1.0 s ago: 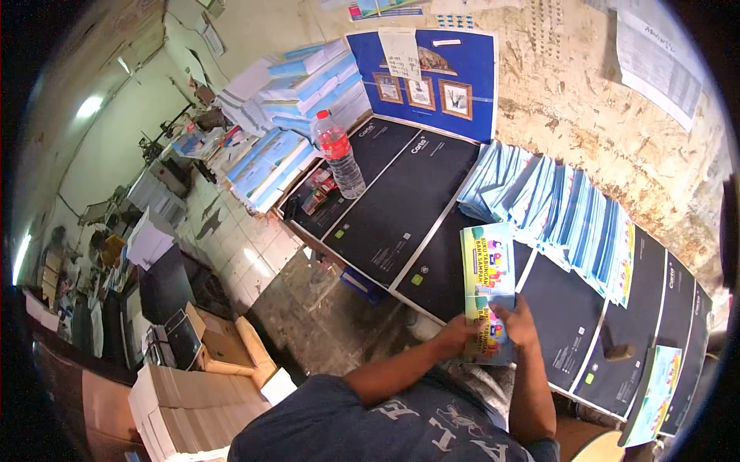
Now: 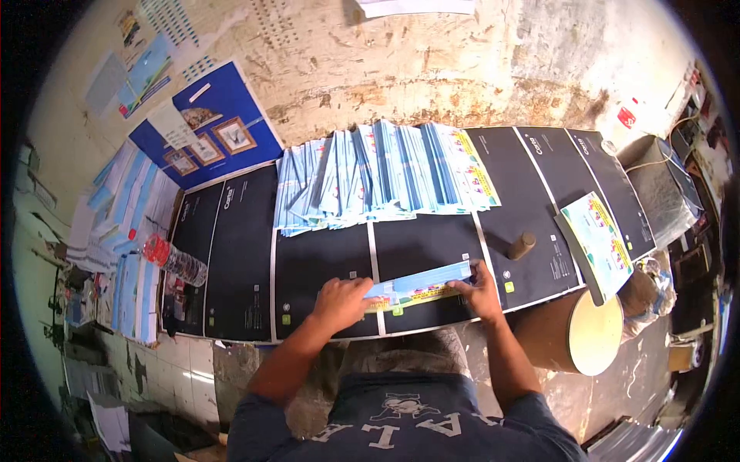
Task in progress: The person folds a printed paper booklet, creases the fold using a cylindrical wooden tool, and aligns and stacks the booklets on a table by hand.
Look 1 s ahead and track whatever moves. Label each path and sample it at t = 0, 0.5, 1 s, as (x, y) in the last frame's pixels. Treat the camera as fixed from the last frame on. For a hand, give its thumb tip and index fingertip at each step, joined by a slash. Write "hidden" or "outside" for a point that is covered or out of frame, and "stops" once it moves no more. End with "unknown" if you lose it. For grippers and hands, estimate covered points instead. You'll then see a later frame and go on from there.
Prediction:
bundle of folded colorful blue booklets: (419, 286) (475, 148) (434, 160)
left hand: (377, 301)/(364, 290) (419, 223)/(397, 190) (301, 298)/(282, 284)
right hand: (450, 285)/(462, 266) (492, 146)/(485, 144) (442, 158)/(452, 160)

